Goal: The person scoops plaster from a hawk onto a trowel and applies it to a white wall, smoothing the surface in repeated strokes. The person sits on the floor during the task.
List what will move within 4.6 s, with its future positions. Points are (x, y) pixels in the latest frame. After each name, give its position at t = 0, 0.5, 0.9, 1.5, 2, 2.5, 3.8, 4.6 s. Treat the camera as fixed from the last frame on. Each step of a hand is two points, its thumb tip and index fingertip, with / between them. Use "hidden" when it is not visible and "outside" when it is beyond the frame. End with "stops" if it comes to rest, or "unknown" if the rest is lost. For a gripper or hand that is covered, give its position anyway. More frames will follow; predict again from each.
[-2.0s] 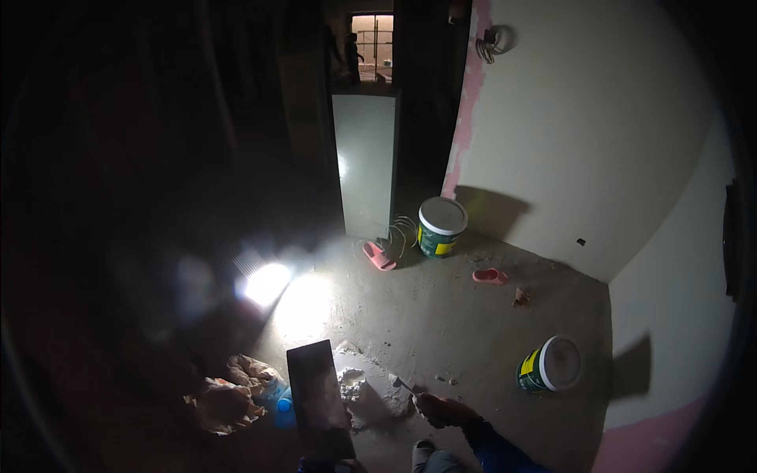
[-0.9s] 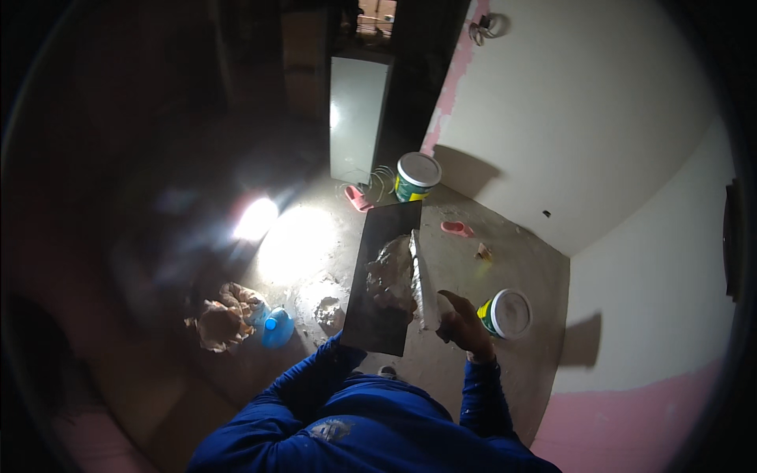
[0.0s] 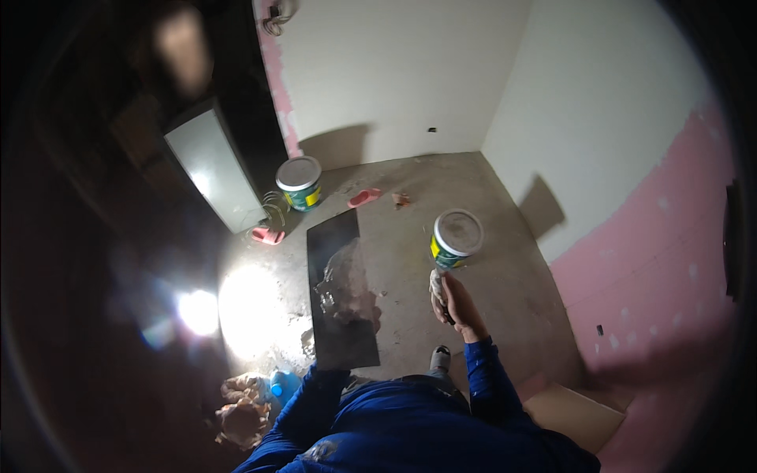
rectangular steel trowel with orange handle: (341, 290) (501, 255) (547, 214) (569, 200) (561, 179) (553, 183) (522, 171) (539, 159)
wide putty knife: (439, 293) (531, 238) (570, 249) (591, 195) (594, 204) (604, 178) (587, 273) (571, 253)
left hand: (342, 297)/(359, 303) (503, 258)/(506, 266) (543, 212)/(555, 224) (566, 194)/(567, 208) (563, 179)/(562, 190) (554, 182)/(548, 189) (525, 181)/(516, 183) (542, 162)/(537, 166)
right hand: (441, 274)/(430, 290) (545, 251)/(533, 252) (584, 257)/(577, 263) (597, 204)/(586, 208) (601, 212)/(589, 215) (610, 187)/(602, 191) (585, 276)/(584, 284) (567, 254)/(563, 258)

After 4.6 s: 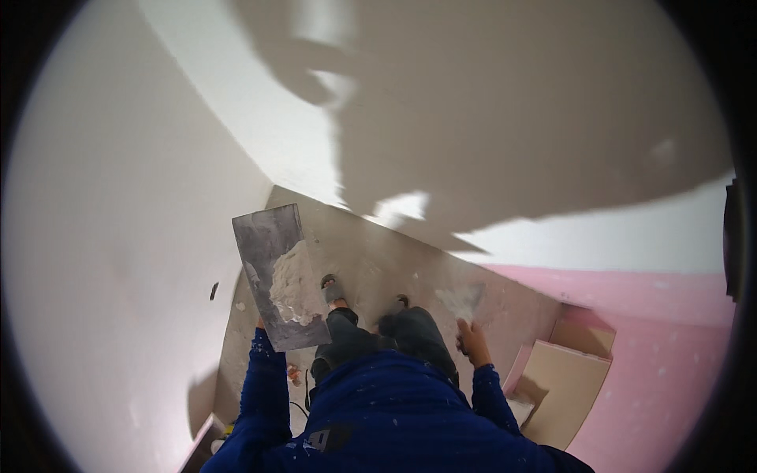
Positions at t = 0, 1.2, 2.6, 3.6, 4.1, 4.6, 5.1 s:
rectangular steel trowel with orange handle: (279, 278) (360, 370) (482, 459) (438, 419) (473, 376) (454, 361) (446, 369)
wide putty knife: (462, 303) (399, 413) outside (385, 416) (421, 327) (439, 302) (436, 313)
left hand: (288, 287)/(290, 281) (374, 391)/(386, 380) outside (350, 439)/(364, 412) (405, 351)/(413, 338) (421, 314)/(429, 301) (416, 323)/(427, 311)
right hand: (461, 320)/(461, 327) (367, 427)/(372, 399) outside/(478, 448) (445, 428)/(436, 423) (469, 382)/(465, 373) (451, 361)/(451, 352) (438, 377)/(441, 369)

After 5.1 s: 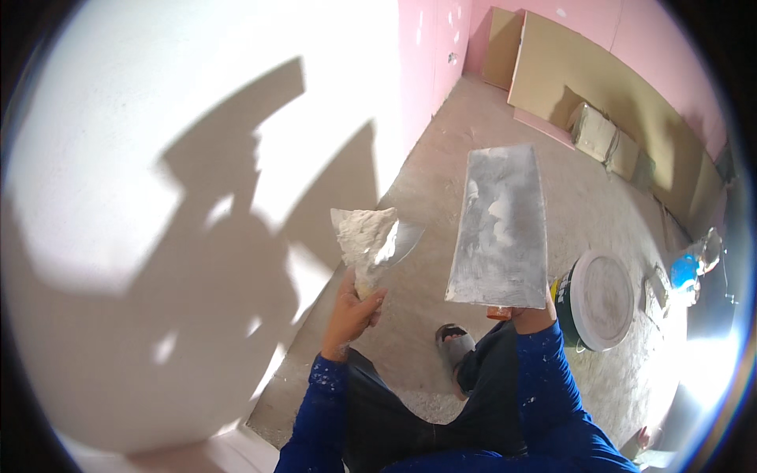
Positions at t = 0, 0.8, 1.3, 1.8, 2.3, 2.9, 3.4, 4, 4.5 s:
rectangular steel trowel with orange handle: (500, 226) (447, 248) (430, 255) (465, 157) (449, 199) (374, 138) (344, 107) (361, 145) (386, 99)
wide putty knife: (373, 245) (390, 261) (368, 263) (345, 265) (320, 306) (253, 351) (252, 367) (233, 389) (229, 372)
left hand: (385, 290)/(369, 266) (416, 306)/(389, 278) (393, 303)/(378, 272) (363, 307)/(339, 286) (341, 342)/(331, 331) (285, 367)/(284, 369) (285, 389)/(291, 393) (261, 413)/(264, 403) (268, 406)/(261, 395)
right hand: (518, 244)/(499, 240) (468, 240)/(439, 252) (449, 254)/(419, 254) (478, 185)/(442, 170) (444, 197)/(428, 197) (381, 138)/(373, 146) (361, 90)/(351, 98) (372, 137)/(365, 144) (394, 92)/(385, 103)

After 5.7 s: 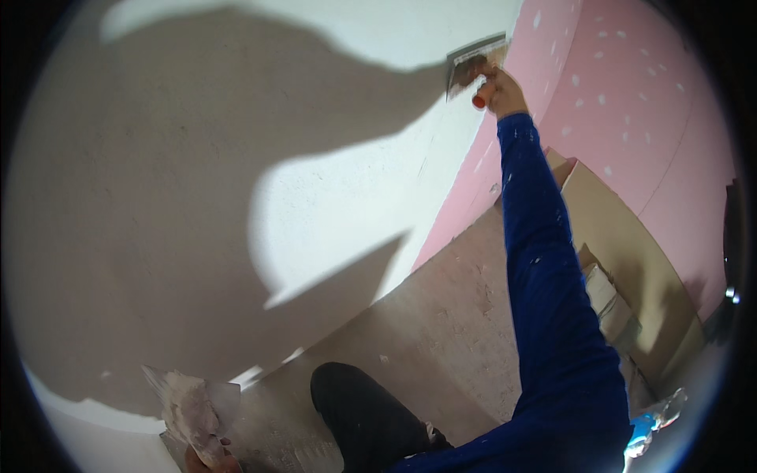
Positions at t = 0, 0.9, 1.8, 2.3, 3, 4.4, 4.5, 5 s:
rectangular steel trowel with orange handle: (478, 69) (412, 194) (438, 169) (418, 233) (476, 111) (410, 218) (422, 191) (469, 27)
wide putty knife: (195, 414) (177, 443) (186, 422) (190, 379) (193, 412) (220, 374) (225, 368) (243, 364)
left hand: (238, 460)/(225, 444) outside/(214, 462) (240, 462)/(217, 443) (219, 420)/(223, 415) (230, 451)/(218, 440) (245, 422)/(232, 406) (246, 419)/(233, 404) (257, 416)/(244, 398)
right hand: (488, 72)/(479, 68) (425, 208)/(421, 212) (450, 172)/(436, 184) (428, 233)/(412, 240) (475, 109)/(472, 115) (421, 211)/(411, 218) (434, 183)/(423, 190) (480, 17)/(478, 15)

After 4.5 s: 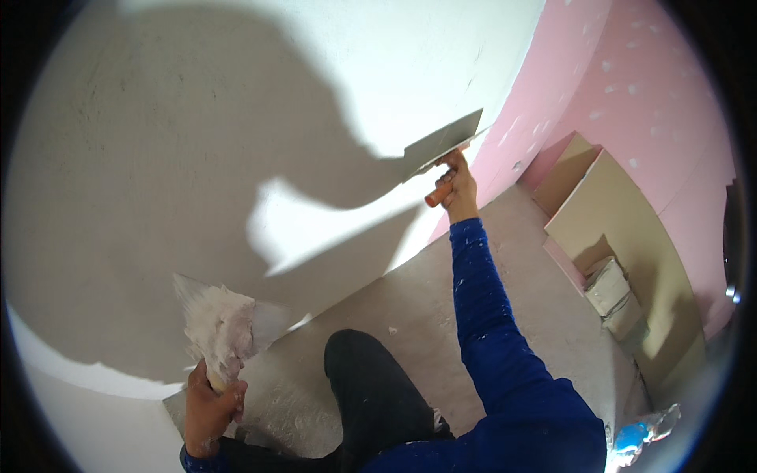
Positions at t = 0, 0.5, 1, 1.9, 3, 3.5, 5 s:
rectangular steel trowel with orange handle: (445, 157) outside (422, 216) (449, 187) (424, 204) (499, 71) (482, 54)
wide putty knife: (225, 329) (244, 326) (249, 341) (235, 354) (243, 356) (244, 337) (258, 327)
left hand: (242, 384)/(231, 368) (253, 382)/(243, 362) (263, 394)/(251, 378) (255, 403)/(239, 384) (259, 402)/(246, 385) (255, 396)/(240, 369) (257, 387)/(249, 362)
right hand: (457, 150)/(446, 156) outside (429, 212)/(418, 221) (465, 179)/(454, 185) (433, 199)/(423, 205) (507, 67)/(498, 69) (491, 50)/(484, 56)

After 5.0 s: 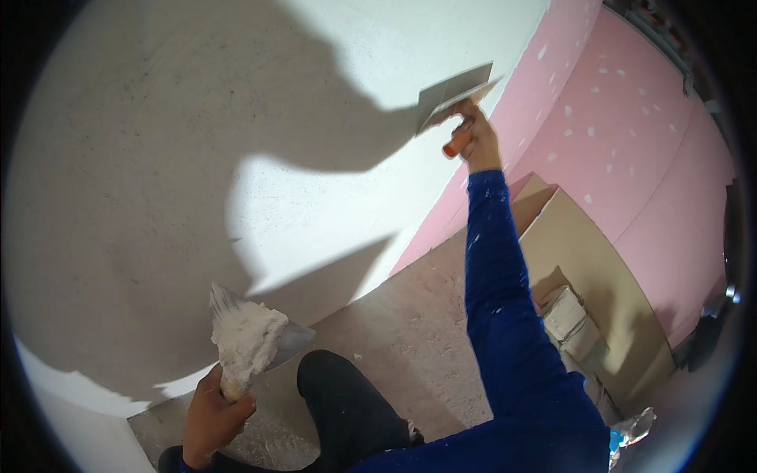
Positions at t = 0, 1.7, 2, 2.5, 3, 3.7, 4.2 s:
rectangular steel trowel with orange handle: (459, 106) (433, 76) (446, 77) (365, 191) (376, 192) (370, 197) (403, 258)
wide putty knife: (252, 339) (242, 341) (242, 340) (226, 358) (230, 359) (231, 363) (239, 363)
left hand: (253, 397)/(241, 375) (251, 394)/(238, 380) (250, 395)/(237, 383) (233, 405)/(225, 390) (242, 406)/(231, 392) stops
right hand: (468, 104)/(460, 109) (452, 82)/(455, 62) (466, 65)/(462, 48) (401, 180)/(414, 151) (400, 175)/(410, 148) (401, 182)/(405, 180) (413, 255)/(405, 257)

